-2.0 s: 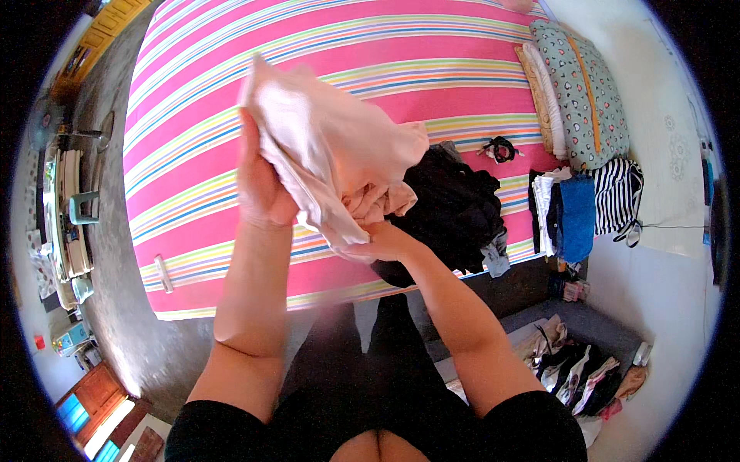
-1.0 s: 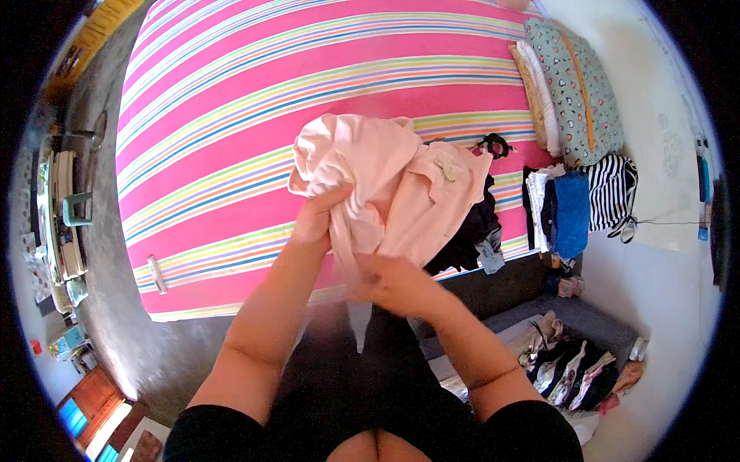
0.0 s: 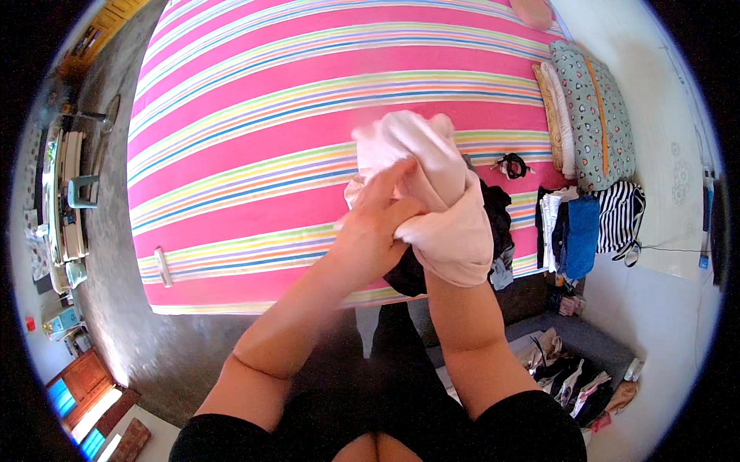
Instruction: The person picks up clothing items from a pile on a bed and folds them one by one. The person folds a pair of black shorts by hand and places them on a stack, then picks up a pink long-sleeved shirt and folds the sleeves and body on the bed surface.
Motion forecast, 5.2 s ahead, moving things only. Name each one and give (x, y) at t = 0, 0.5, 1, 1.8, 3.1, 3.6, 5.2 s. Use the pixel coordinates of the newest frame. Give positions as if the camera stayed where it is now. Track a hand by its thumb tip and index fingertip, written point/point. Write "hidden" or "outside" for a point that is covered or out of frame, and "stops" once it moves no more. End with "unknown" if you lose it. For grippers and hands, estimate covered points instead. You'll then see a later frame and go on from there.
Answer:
pale pink long-sleeved shirt: (428, 192) (432, 210) (430, 211) (418, 191) (620, 184) (706, 265) (379, 185)
left hand: (409, 231)/(422, 206) (441, 273)/(456, 237) (392, 221)/(398, 200) (387, 190)/(387, 167) outside unknown
right hand: (419, 157)/(408, 142) (429, 222)/(419, 201) (407, 219)/(398, 198) (420, 249)/(441, 209) (705, 176)/(694, 163) unknown

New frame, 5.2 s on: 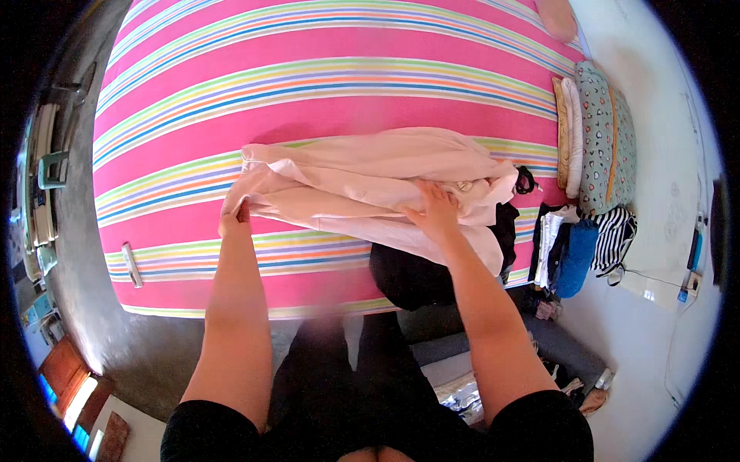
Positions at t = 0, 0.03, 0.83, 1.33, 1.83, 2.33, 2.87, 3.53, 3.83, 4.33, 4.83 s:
pale pink long-sleeved shirt: (382, 187) (381, 187) (375, 184) (370, 170) (381, 172) (377, 180) (380, 181) stops
left hand: (225, 206)/(231, 198) (225, 204)/(231, 198) (300, 218)/(301, 212) (325, 239)/(319, 244) (322, 228)/(316, 220) (315, 230)/(315, 220) (331, 229)/(331, 221) (329, 204)/(331, 202) (328, 204)/(325, 201) (330, 202)/(328, 193) (326, 193)/(328, 194)
right hand: (407, 210)/(416, 181) (415, 214)/(424, 184) (324, 190)/(322, 185) (331, 181)/(332, 183) (334, 179)/(337, 180) (336, 191)/(337, 192) (340, 193)/(341, 193) (339, 189)/(337, 188) (336, 191)/(334, 191) stops

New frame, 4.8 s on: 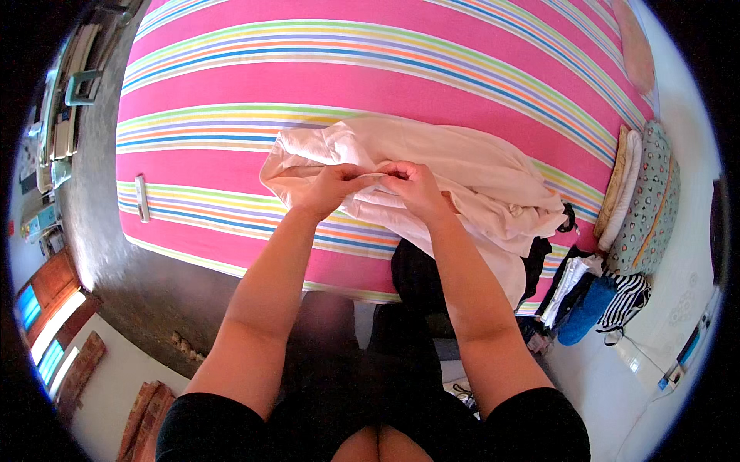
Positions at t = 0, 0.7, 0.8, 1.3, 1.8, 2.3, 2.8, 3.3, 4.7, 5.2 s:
left hand: (372, 177)/(372, 177) (363, 182)/(356, 184) (360, 181)/(353, 183) (357, 193)/(351, 188) (353, 193)/(350, 189) (398, 227)/(403, 215) (401, 214)/(400, 207) (401, 205)/(403, 202) (403, 198)/(408, 202) (409, 212)/(408, 199)
right hand: (382, 181)/(379, 175) (421, 197)/(422, 188) (435, 200)/(435, 190) (424, 227)/(428, 217) (413, 194)/(415, 191) (410, 205)/(412, 200) (408, 207)/(408, 203) (414, 208)/(410, 206) (418, 206)/(416, 192) (416, 207)/(415, 198)

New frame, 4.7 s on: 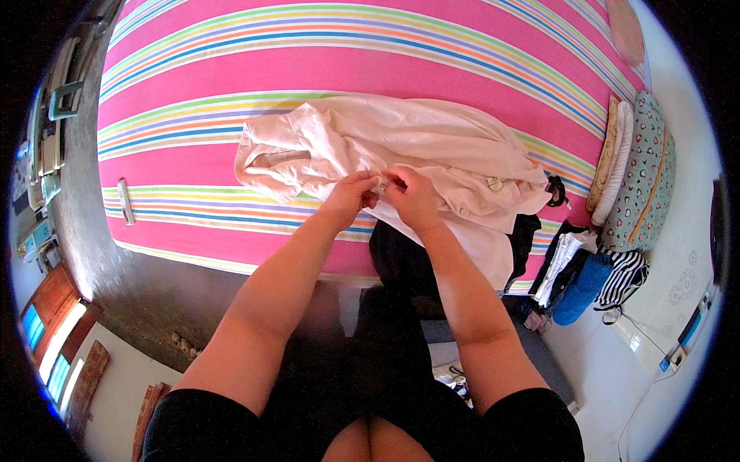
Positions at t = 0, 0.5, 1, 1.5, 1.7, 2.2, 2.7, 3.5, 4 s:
pale pink long-sleeved shirt: (406, 158) (410, 157) (415, 161) (417, 166) (417, 167) (420, 170) (417, 159) (411, 165) (423, 164)
left hand: (375, 177)/(381, 181) (383, 192)/(381, 179) (384, 196)/(384, 185) (383, 200)/(380, 194) (380, 198)/(376, 195) (373, 196)/(369, 185) (418, 200)/(413, 187) (423, 206)/(421, 195) (430, 204)/(432, 195)
right hand: (391, 185)/(388, 171) (391, 186)/(389, 177) (389, 199)/(390, 192) (423, 189)/(425, 182) (444, 201)/(450, 187) (463, 211)/(463, 200) (424, 188)/(426, 182) (436, 192)/(436, 188) (438, 195)/(434, 191)

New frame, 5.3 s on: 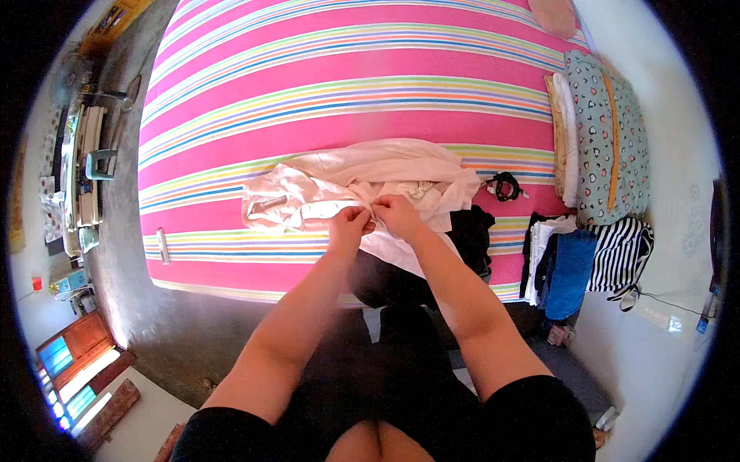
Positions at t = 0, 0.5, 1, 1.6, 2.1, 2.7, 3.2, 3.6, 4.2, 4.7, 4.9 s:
left hand: (366, 209)/(368, 212) (363, 213)/(365, 214) (361, 214)/(359, 211) (351, 217)/(349, 215) (356, 217)/(354, 215) (407, 214)/(413, 206) (422, 252)/(433, 247) (411, 246)/(412, 242) (409, 248)/(413, 243) (414, 246)/(414, 237) (406, 239)/(400, 231)
right hand: (374, 209)/(374, 209) (366, 223)/(371, 217) (373, 218)/(378, 213) (419, 217)/(420, 210) (422, 195)/(420, 188) (426, 182)/(431, 180) (428, 194)/(425, 188) (463, 230)/(465, 226) (429, 225)/(432, 225) (418, 232)/(418, 235) (416, 229)/(415, 233)

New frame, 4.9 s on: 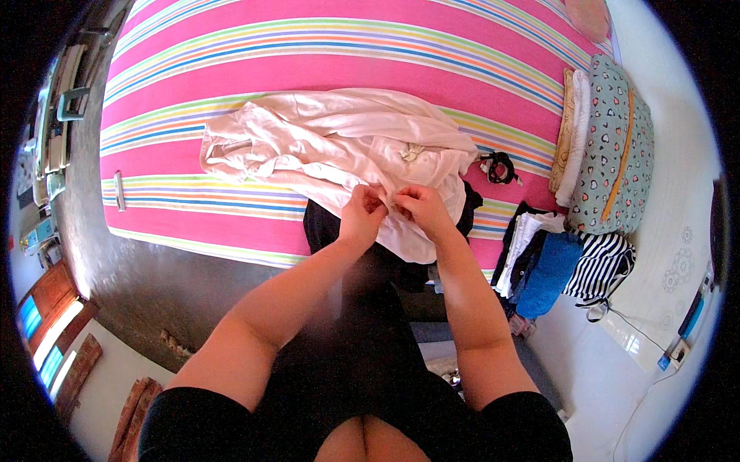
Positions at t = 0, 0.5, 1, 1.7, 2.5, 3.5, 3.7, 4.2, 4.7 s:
pale pink long-sleeved shirt: (351, 151) (350, 150) (349, 151) (350, 152) (349, 152) (303, 148) (288, 146) (282, 161) (127, 149)
left hand: (382, 206)/(377, 196) (383, 200)/(386, 202) (377, 203)/(378, 204) (388, 207)/(384, 202) (393, 205)/(393, 205) (234, 153)/(236, 154) (227, 123)/(237, 133) (208, 142)/(219, 141) (42, 150)/(54, 127)
right hand: (395, 197)/(394, 200) (393, 197)/(394, 199) (393, 201)/(394, 201) (396, 206)/(397, 206) (399, 208)/(403, 207) (292, 108)/(295, 101) (275, 118)/(278, 115) (234, 243)/(238, 232) (283, 175)/(292, 141)

